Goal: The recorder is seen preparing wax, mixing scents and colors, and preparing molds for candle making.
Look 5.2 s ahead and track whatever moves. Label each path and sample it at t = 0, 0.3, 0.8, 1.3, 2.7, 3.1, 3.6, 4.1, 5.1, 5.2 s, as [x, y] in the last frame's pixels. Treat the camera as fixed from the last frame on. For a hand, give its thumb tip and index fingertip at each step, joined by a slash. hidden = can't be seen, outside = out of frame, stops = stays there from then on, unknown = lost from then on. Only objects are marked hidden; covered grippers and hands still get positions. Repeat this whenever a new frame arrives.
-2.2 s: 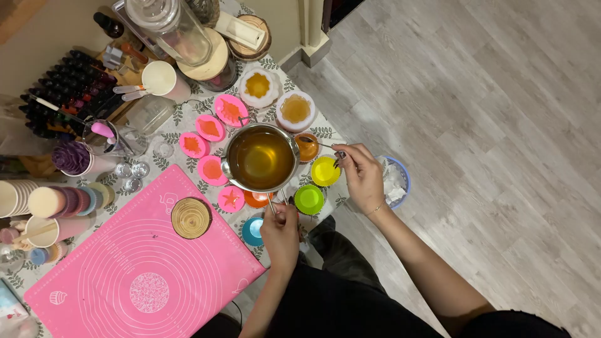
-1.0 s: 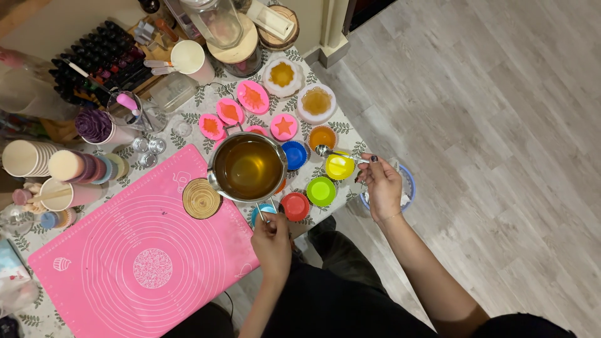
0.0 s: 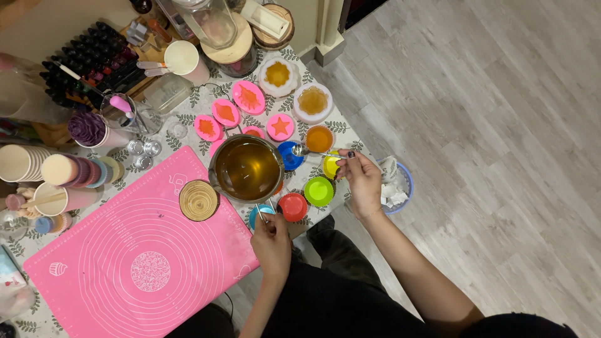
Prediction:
small metal spoon: [319, 153] [321, 155] [315, 163] [310, 169] stops
right hand: [352, 155]/[340, 152] [350, 157]/[338, 155] [334, 170]/[326, 163] [328, 178]/[322, 171] stops

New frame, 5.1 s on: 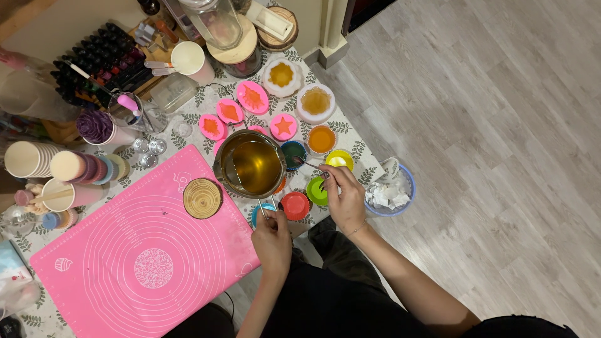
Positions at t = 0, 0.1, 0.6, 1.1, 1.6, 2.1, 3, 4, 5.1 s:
steel melting pot: [250, 164] [250, 164] [248, 165] [243, 167] [257, 163] [287, 159] [294, 160] [260, 171] [184, 218]
small metal spoon: [311, 165] [311, 165] [310, 165] [317, 161] [348, 157] [358, 168] [360, 160] [345, 163] [231, 202]
left hand: [280, 210]/[278, 219] [280, 211]/[278, 219] [279, 210]/[278, 219] [276, 210]/[277, 221] [285, 214]/[285, 223] [308, 215]/[305, 223] [311, 215]/[309, 222] [287, 227]/[285, 234] [219, 257]/[222, 266]
right hand: [328, 175]/[322, 166] [328, 176]/[322, 167] [329, 175]/[322, 167] [339, 168]/[332, 162] [379, 166]/[369, 161] [391, 175]/[380, 171] [401, 169]/[388, 163] [384, 172]/[371, 167] [209, 237]/[197, 230]

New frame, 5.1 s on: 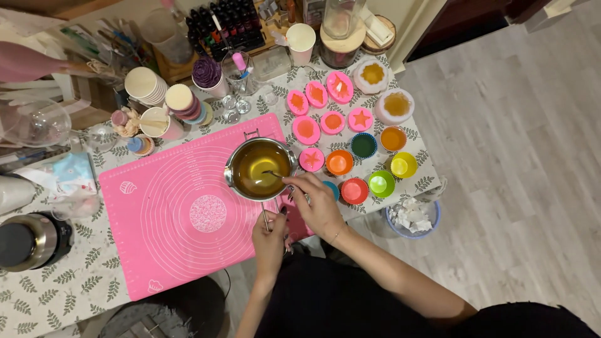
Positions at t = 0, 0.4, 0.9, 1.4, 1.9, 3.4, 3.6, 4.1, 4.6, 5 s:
steel melting pot: [261, 169] [266, 166] [270, 164] [283, 156] [290, 154] [297, 151] [295, 150] [275, 157] [252, 168] [248, 167]
small metal spoon: [277, 176] [281, 175] [293, 165] stops
left hand: [282, 214]/[281, 222] [287, 215]/[285, 222] [290, 214]/[287, 222] [301, 210]/[299, 217] [307, 207]/[305, 216] [311, 205]/[310, 213] [310, 204]/[310, 213] [295, 211]/[294, 217] [278, 218]/[277, 225] [275, 218]/[274, 225]
right hand: [295, 188]/[286, 179] [297, 195]/[290, 183] [398, 176]/[401, 168] [412, 167]/[414, 168] [392, 190]/[397, 195] [352, 202]/[354, 204] [358, 199]/[359, 201] [349, 166]/[348, 157] [320, 186]/[318, 179] [311, 184]/[308, 179]

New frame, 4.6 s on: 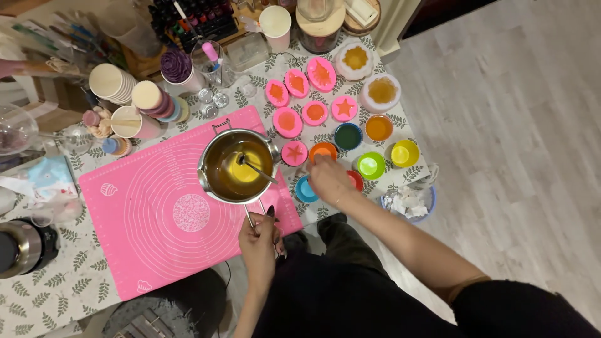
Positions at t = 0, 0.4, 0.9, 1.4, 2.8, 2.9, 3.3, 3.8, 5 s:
steel melting pot: [239, 166] [234, 166] [234, 167] [238, 165] [372, 143] [375, 144] [372, 145] [369, 138] [367, 135]
small metal spoon: [257, 170] [257, 170] [257, 170] [257, 170] [392, 151] [397, 151] [391, 154] stops
orange silicone cup mold: [323, 154] [323, 154] [321, 154] [322, 159] [345, 152] stops
left hand: [270, 216]/[269, 223] [266, 217]/[266, 224] [263, 218]/[261, 226] [266, 216]/[265, 225] [367, 199]/[361, 205] [368, 200]/[364, 204] [367, 201]/[362, 204] [365, 193]/[361, 198] [364, 189]/[358, 192]
right hand: [313, 179]/[310, 171] [304, 178]/[300, 172] [328, 169]/[323, 162] [329, 176]/[325, 167] [399, 181]/[402, 165] [401, 174]/[406, 159] [395, 164]/[401, 154] [392, 174]/[395, 159] [396, 177]/[398, 162]

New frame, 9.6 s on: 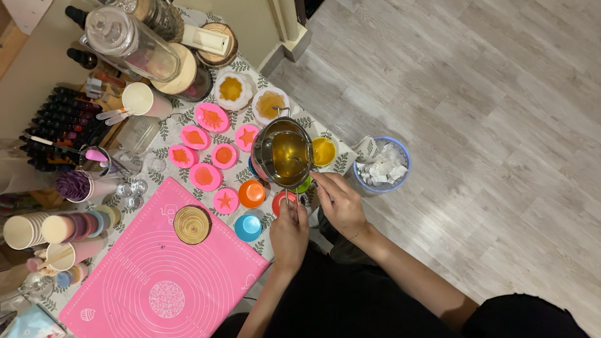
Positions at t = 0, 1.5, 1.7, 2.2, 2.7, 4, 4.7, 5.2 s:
steel melting pot: [283, 153] [282, 154] [281, 154] [273, 156] [264, 174] [268, 178] stops
small metal spoon: [304, 168] [305, 168] [304, 168] [300, 170] [287, 186] [288, 188] stops
left hand: [302, 205]/[298, 209] [302, 206]/[299, 211] [302, 206]/[298, 213] [298, 208]/[296, 213] [287, 225]/[286, 230] stops
right hand: [319, 185]/[314, 171] [319, 186]/[315, 172] [319, 186]/[314, 173] [317, 188]/[312, 174] [306, 202]/[299, 189] [305, 206]/[297, 193] [309, 208]/[302, 194] [308, 208]/[301, 196]

